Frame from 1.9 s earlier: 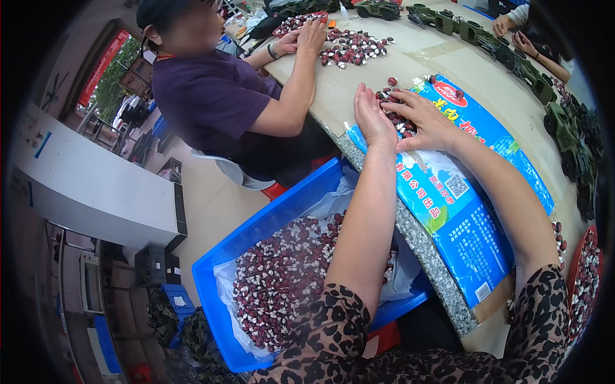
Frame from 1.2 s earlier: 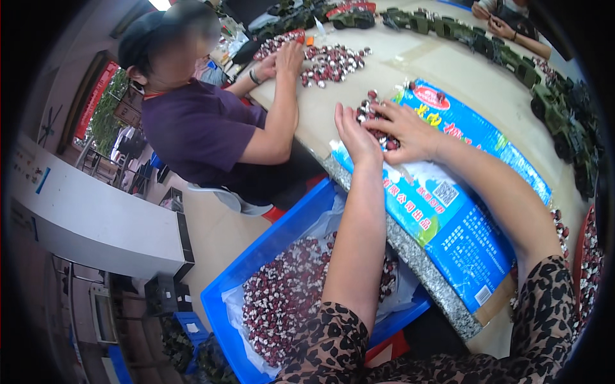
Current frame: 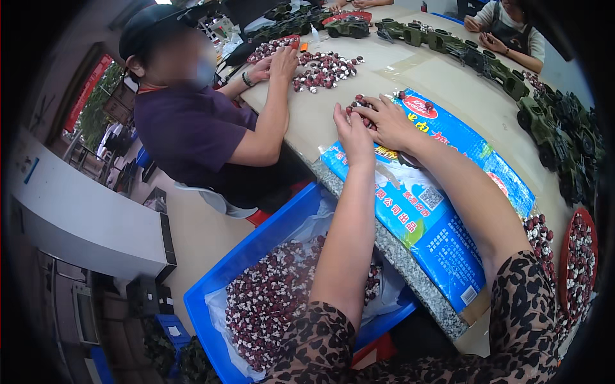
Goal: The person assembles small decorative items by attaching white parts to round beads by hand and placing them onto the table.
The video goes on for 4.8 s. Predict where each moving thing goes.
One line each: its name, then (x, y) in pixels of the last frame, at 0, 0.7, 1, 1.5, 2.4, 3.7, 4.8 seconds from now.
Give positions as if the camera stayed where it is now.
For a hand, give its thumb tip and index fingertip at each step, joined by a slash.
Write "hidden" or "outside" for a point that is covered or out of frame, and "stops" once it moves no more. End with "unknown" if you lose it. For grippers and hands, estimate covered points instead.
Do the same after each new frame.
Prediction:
bunch of red and white beads: (361, 111) (377, 108) (388, 111) stops
red bead with white part: hidden hidden hidden hidden hidden (419, 165) (380, 116)
left hand: (354, 112)/(340, 105) (361, 110)/(348, 102) (358, 111)/(342, 102) (454, 271)/(447, 241) (521, 298)/(531, 272) (429, 171)/(424, 171) (379, 121)/(379, 114)
right hand: (363, 132)/(357, 110) (403, 145)/(387, 121) (459, 208)/(449, 187) (422, 382)/(427, 372) (542, 293)/(551, 276) unknown

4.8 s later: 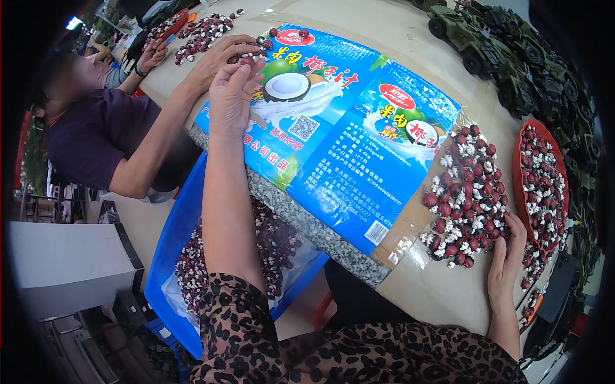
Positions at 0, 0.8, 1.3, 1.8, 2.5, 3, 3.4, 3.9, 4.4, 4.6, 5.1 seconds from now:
red bead with white part: (246, 61) (237, 67) (236, 63) (234, 69) stops
left hand: (245, 67)/(246, 60) (230, 68)/(230, 61) (236, 70)/(231, 62) (231, 70)/(238, 61) (227, 72)/(235, 65) (229, 74)/(236, 68) stops

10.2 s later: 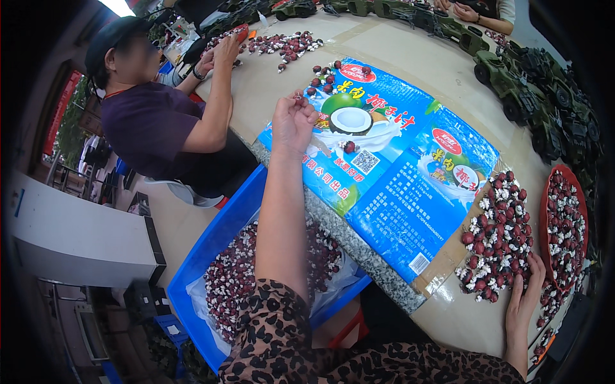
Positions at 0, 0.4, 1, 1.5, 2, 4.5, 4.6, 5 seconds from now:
red bead with white part: (298, 97) (299, 96) (299, 96) (299, 97) (299, 97) (301, 94) (301, 95) (310, 93)
left hand: (296, 99)/(301, 96) (296, 98)/(302, 96) (298, 98)/(302, 96) (297, 98)/(302, 96) (297, 98)/(303, 95) (297, 98)/(304, 94) (298, 98)/(305, 93) (314, 97)/(311, 91)

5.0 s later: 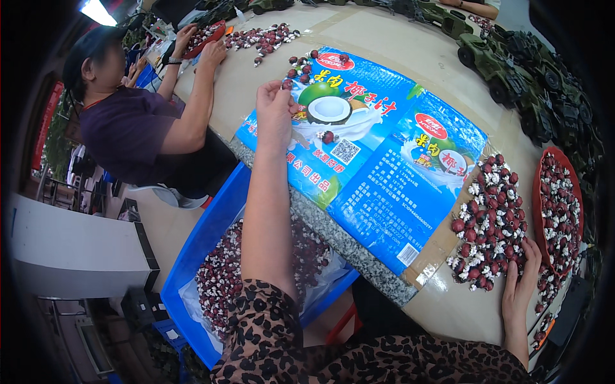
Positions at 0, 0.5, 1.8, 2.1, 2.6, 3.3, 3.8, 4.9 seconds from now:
red bead with white part: (328, 137) (328, 137) (451, 214) (469, 229) (493, 257) (498, 267) stops
left hand: (290, 89)/(287, 83) (301, 98)/(294, 92) (457, 224)/(448, 204) (473, 239)/(468, 222) (491, 264)/(496, 242) (492, 276)/(501, 254) (494, 279)/(500, 257) (493, 277)/(498, 262)
right hand: (518, 263)/(526, 243) (515, 263)/(525, 244) (506, 260)/(520, 241) (506, 259)/(520, 240) (520, 258)/(532, 242) (509, 272)/(504, 258) (507, 276)/(503, 264) (504, 276)/(498, 265)

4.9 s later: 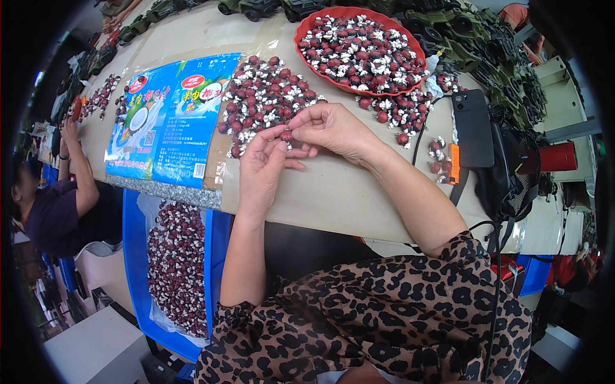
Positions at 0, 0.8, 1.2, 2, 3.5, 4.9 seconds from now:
red bead with white part: (285, 136) (288, 137) (288, 140) (325, 123) stops
left hand: (284, 142)/(289, 128) (288, 146)/(288, 132) (286, 146)/(288, 136) (304, 152)/(303, 136) (311, 156)/(314, 149) (301, 143)/(307, 139)
right hand: (296, 134)/(293, 131) (297, 141)/(294, 137) (294, 145)/(295, 140) (353, 73)/(360, 56) (371, 72)/(374, 64) (434, 116)/(442, 113)

